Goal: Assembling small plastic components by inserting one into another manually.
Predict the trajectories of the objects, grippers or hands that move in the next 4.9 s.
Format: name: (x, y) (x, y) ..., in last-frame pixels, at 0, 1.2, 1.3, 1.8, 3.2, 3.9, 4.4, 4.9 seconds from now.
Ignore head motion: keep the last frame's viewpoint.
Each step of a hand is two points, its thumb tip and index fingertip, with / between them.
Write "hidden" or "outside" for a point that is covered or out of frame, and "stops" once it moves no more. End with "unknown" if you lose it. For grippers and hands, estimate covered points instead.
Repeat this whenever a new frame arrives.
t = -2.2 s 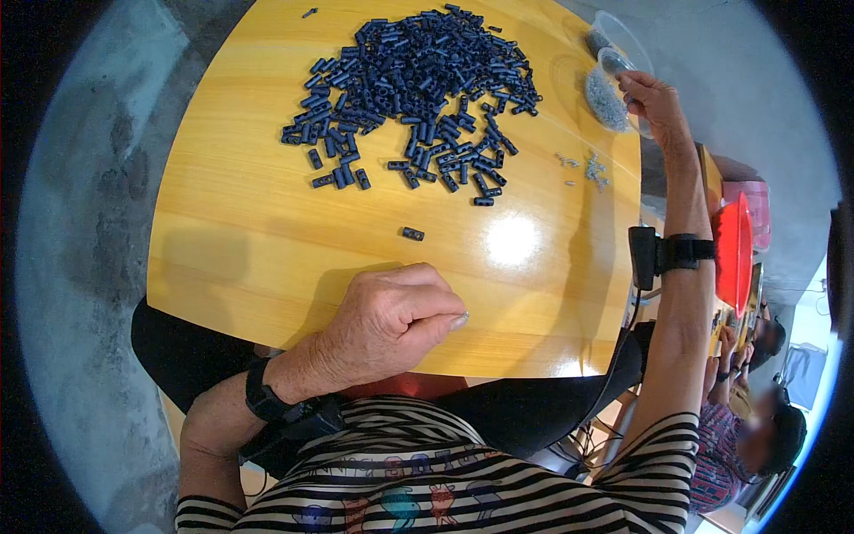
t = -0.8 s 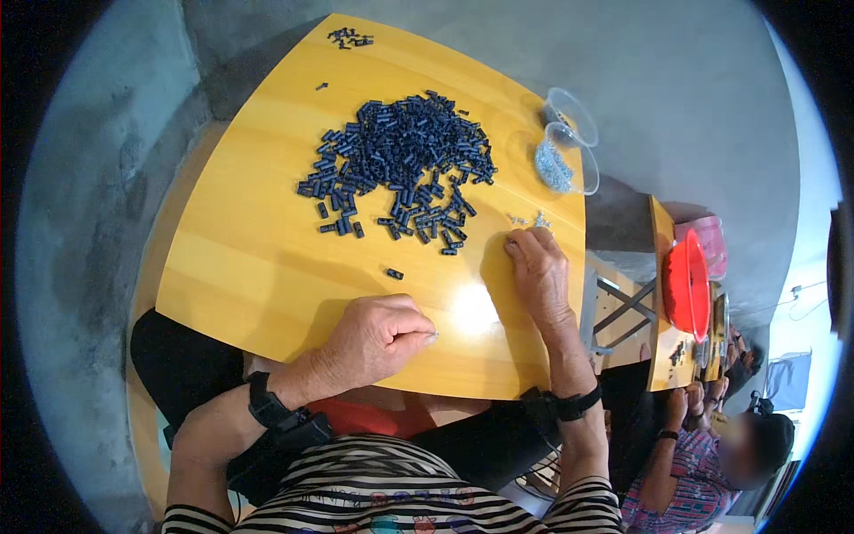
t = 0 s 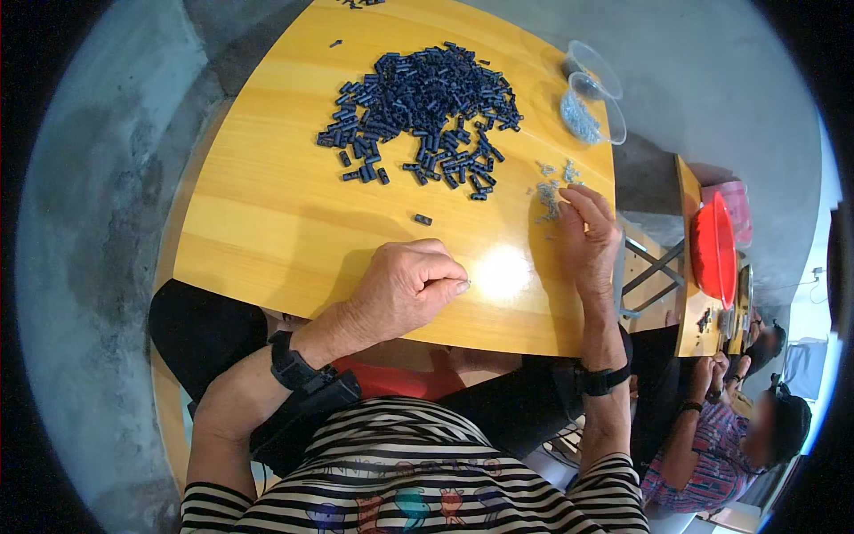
black plastic cord-lock barrel: (422, 219) (422, 219) (422, 219) (422, 219) (422, 219) (422, 219) (427, 220) (439, 223)
left hand: (461, 283)/(456, 282) (460, 283)/(458, 281) (460, 283)/(458, 281) (460, 282)/(458, 281) (461, 279)/(459, 279) (418, 215)/(418, 205) (425, 223)/(428, 214) (439, 230)/(444, 218)
right hand: (570, 207)/(566, 195) (579, 223)/(591, 197) (579, 255)/(592, 229) (553, 216)/(561, 195) (469, 286)/(471, 266) (485, 252)/(486, 245) (482, 255)/(481, 245) (494, 248)/(494, 239)

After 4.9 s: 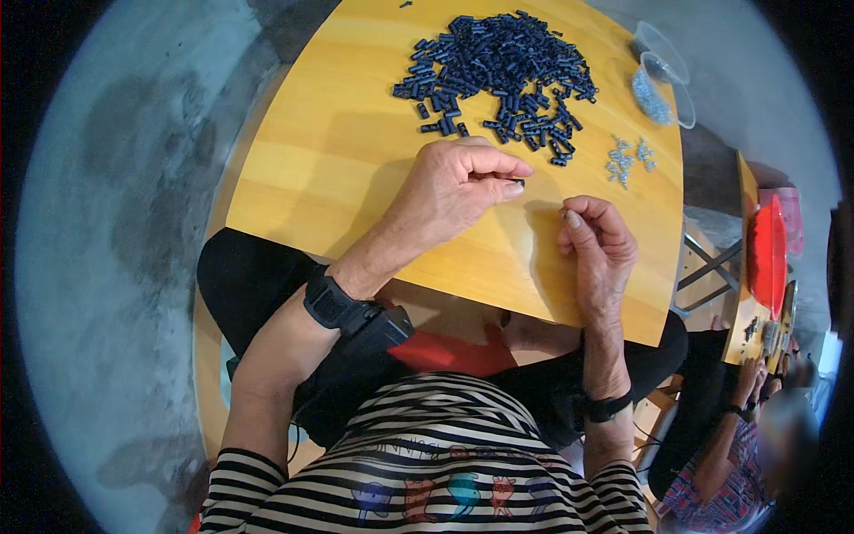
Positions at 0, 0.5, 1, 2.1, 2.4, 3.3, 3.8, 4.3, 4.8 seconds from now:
black plastic cord-lock barrel: (516, 182) (526, 206) (525, 210) (514, 195) (518, 198) (517, 221) (524, 229) (524, 211) (515, 206)
small metal spring: hidden (564, 205) (553, 211) (564, 213) (562, 212) (526, 220) (531, 228) (533, 209) (523, 205)
left hand: (517, 188)/(522, 177) (524, 215)/(528, 201) (522, 220)/(528, 204) (511, 201)/(512, 189) (513, 202)/(517, 191) (511, 222)/(514, 212) (514, 230)/(521, 223) (518, 210)/(526, 205) (511, 204)/(520, 198)
right hand: (569, 215)/(569, 205) (572, 204)/(566, 195) (561, 209)/(554, 200) (571, 208)/(563, 202) (566, 214)/(555, 197) (531, 221)/(529, 189) (529, 223)/(523, 199) (527, 206)/(511, 189) (526, 203)/(510, 186)

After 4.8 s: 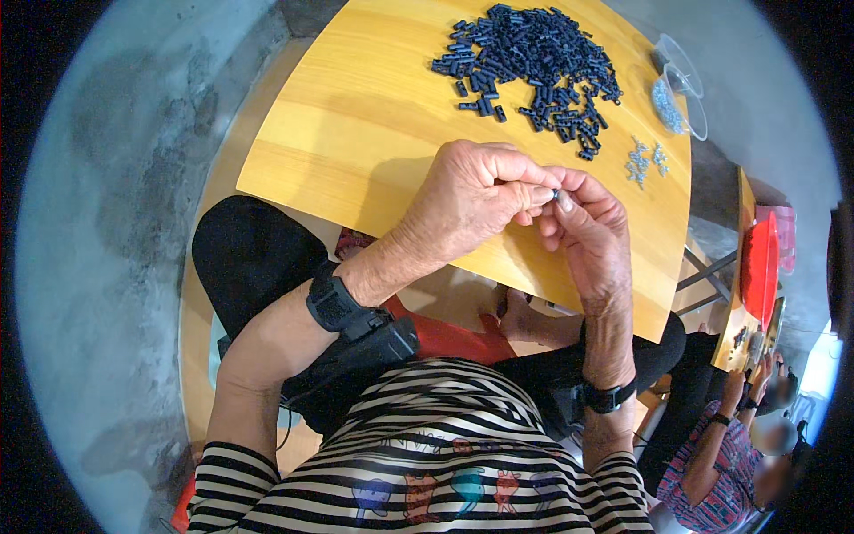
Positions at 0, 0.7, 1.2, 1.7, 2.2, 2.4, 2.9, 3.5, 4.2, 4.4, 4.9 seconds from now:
black plastic cord-lock barrel: (552, 195) (541, 205) (522, 184) (514, 191) (516, 185) (518, 182) (524, 204) stops
small metal spring: (556, 195) (544, 205) (527, 183) (518, 189) (520, 184) (522, 182) (528, 204) (530, 203) hidden hidden hidden
black plastic cord-lock plunger: hidden hidden hidden (506, 84) (532, 81) (550, 169) (547, 201) (541, 201) (539, 200) (536, 202) (530, 202)
left hand: (548, 192)/(556, 188) (537, 211)/(543, 203) (519, 192)/(520, 186) (512, 196)/(512, 191) (514, 191)/(514, 186) (518, 189)/(516, 182) (522, 214)/(520, 206) (521, 213)/(518, 205) (519, 210)/(514, 203) stops
right hand: (560, 194)/(543, 175) (550, 205)/(538, 189) (550, 123)/(546, 105) (518, 86)/(518, 84) (545, 81)/(544, 78) (556, 162)/(552, 160) (560, 188)/(547, 189) (551, 185)/(542, 190) (545, 188)/(541, 193) (540, 191)/(539, 194) (531, 193)/(530, 190)

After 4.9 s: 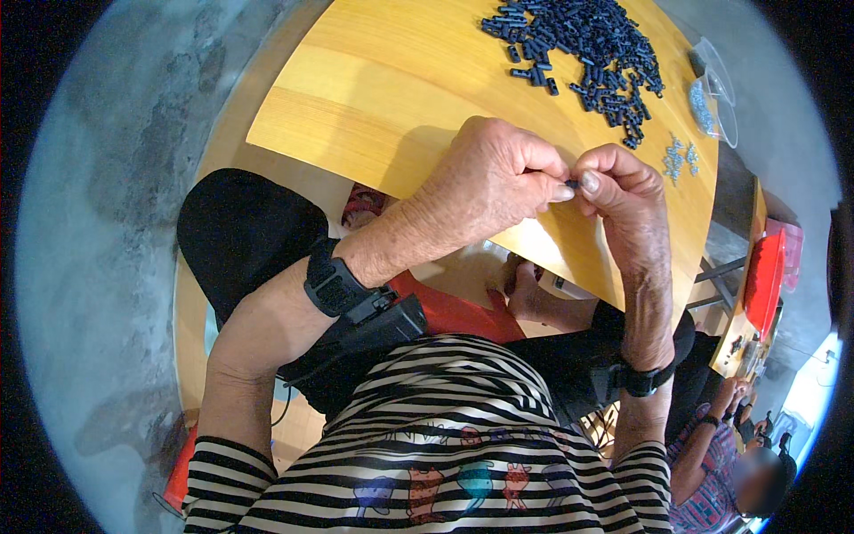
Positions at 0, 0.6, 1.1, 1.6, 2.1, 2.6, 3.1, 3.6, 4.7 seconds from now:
black plastic cord-lock barrel: (568, 184) (567, 173) (571, 171) (571, 174) (570, 173) (564, 162) stops
black plastic cord-lock plunger: (576, 184) (574, 171) (582, 168) (583, 173) (577, 172) (576, 165) (576, 157) stops
left hand: (562, 192)/(556, 190) (568, 182)/(558, 187) (570, 181)/(563, 180) (568, 185)/(563, 177) (569, 184)/(561, 186) (564, 170)/(558, 179) (566, 170)/(559, 168) (560, 173)/(557, 166) (569, 173)/(563, 170)
right hand: (580, 176)/(577, 172) (576, 161)/(573, 166) (596, 149)/(580, 160) (602, 153)/(585, 168) (582, 155)/(576, 165) (585, 145)/(575, 152) (591, 141)/(578, 149) (586, 151)/(574, 150) (603, 145)/(581, 149)

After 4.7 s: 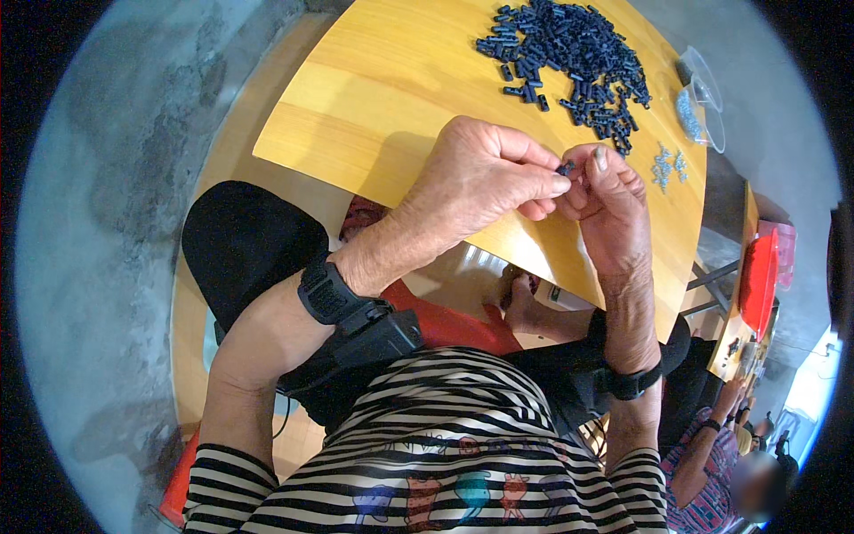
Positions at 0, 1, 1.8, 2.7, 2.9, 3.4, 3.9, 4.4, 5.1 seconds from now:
black plastic cord-lock barrel: (563, 170) (564, 189) (569, 189) (562, 175) (558, 177) (561, 176) (562, 175) (556, 175) hidden
black plastic cord-lock plunger: (571, 164) (572, 183) (574, 188) (565, 172) (561, 174) (565, 173) (567, 173) hidden hidden
left hand: (562, 181)/(557, 179) (565, 199)/(564, 189) (571, 202)/(569, 195) (555, 181)/(553, 170) (552, 181)/(548, 168) (554, 181)/(547, 172) (558, 182)/(551, 172) (559, 182)/(549, 174) (558, 184)/(542, 175)
right hand: (594, 153)/(574, 159) (583, 167)/(568, 164) (582, 174)/(572, 164) (567, 168)/(568, 165) (566, 168)/(567, 166) (568, 166)/(567, 165) (592, 149)/(582, 152) (561, 169)/(561, 161) (555, 171)/(556, 168)

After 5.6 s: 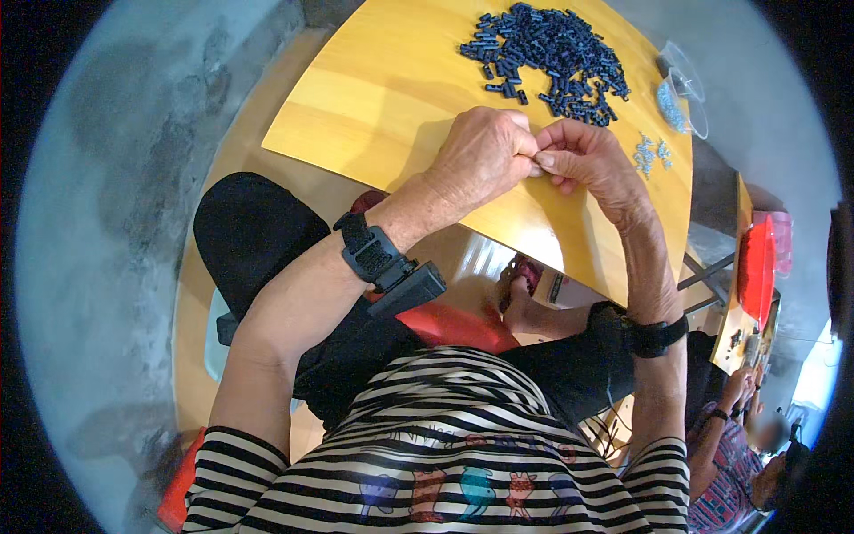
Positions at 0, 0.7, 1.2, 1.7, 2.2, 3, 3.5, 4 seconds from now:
left hand: (538, 169)/(530, 159) (533, 169)/(531, 158) (534, 167)/(531, 165) (522, 162)/(524, 158) (520, 166)/(522, 157) (532, 171)/(530, 168) (533, 165)/(525, 147) (521, 163)/(510, 157)
right hand: (538, 158)/(537, 151) (622, 66)/(578, 69) (562, 53)/(515, 58) (542, 63)/(494, 74) (537, 68)/(488, 82) (566, 46)/(514, 59) (522, 63)/(492, 68) (594, 55)/(537, 53)

